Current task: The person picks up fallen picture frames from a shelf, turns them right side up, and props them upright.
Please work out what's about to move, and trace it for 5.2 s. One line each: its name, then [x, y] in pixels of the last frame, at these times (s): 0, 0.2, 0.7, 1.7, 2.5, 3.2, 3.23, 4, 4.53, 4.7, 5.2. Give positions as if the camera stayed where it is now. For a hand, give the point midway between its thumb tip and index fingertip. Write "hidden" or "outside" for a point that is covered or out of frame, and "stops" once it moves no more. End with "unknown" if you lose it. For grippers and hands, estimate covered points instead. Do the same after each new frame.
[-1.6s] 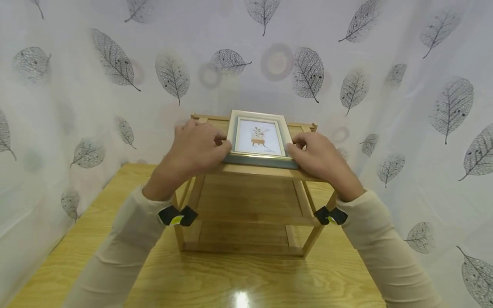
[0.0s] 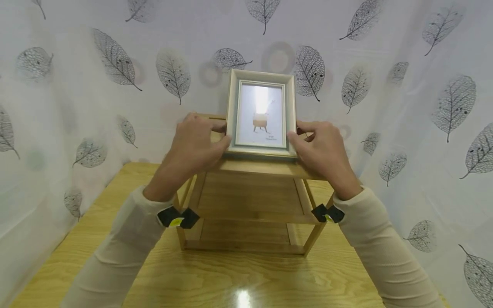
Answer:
cream and blue picture frame: [261, 115] [262, 113] [264, 108] [265, 101] [265, 100] [264, 101] [265, 100] [261, 100] stops
left hand: [228, 132] [228, 132] [230, 131] [230, 131] [231, 121] [229, 121] [229, 121] [231, 126] [236, 129] [238, 130] [243, 132]
right hand: [290, 129] [291, 126] [293, 129] [297, 131] [298, 130] [299, 129] [299, 129] [292, 129] [276, 130] [269, 132] [258, 133]

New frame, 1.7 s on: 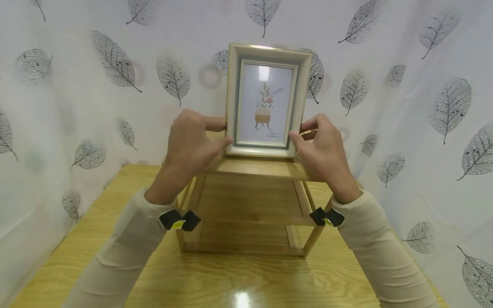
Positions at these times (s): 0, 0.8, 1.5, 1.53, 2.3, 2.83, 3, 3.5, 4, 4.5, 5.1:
left hand: [230, 133] [231, 123] [228, 123] [228, 123] [230, 127] [236, 131] [237, 132] [243, 134] [248, 137] [257, 134] [255, 133]
right hand: [296, 133] [297, 132] [298, 131] [298, 131] [291, 131] [275, 132] [269, 134] [257, 135] stops

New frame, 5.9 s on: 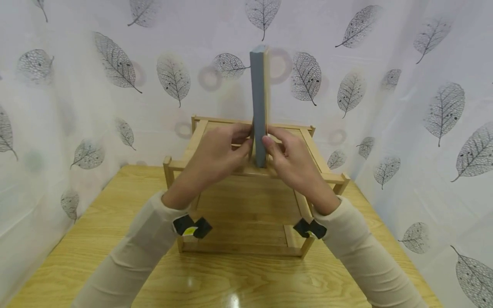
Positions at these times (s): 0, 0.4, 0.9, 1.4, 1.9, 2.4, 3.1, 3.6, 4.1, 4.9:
cream and blue picture frame: [260, 105] [260, 105] [257, 107] [254, 106] stops
left hand: [255, 134] [246, 135] [236, 136] [230, 137] [231, 136] [232, 134] [236, 134] [259, 146] [261, 142] [255, 142]
right hand: [261, 133] [261, 136] [264, 141] [262, 140] [261, 142] [261, 140] [289, 128] [302, 132] stops

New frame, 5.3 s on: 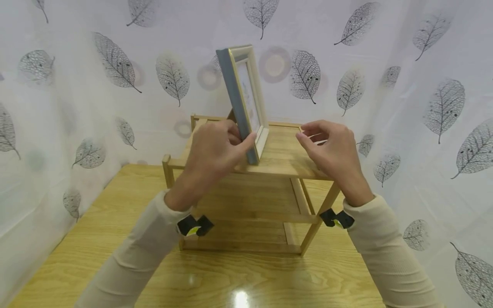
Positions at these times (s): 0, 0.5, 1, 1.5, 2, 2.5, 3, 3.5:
cream and blue picture frame: [246, 102] [246, 102] [250, 102] [253, 102] [256, 102] [261, 102] stops
left hand: [249, 138] [243, 138] [239, 138] [234, 137] [228, 136] [224, 136] stops
right hand: [299, 131] [298, 131] [297, 131] [295, 130] [288, 133] [292, 135] [294, 139] [294, 140]

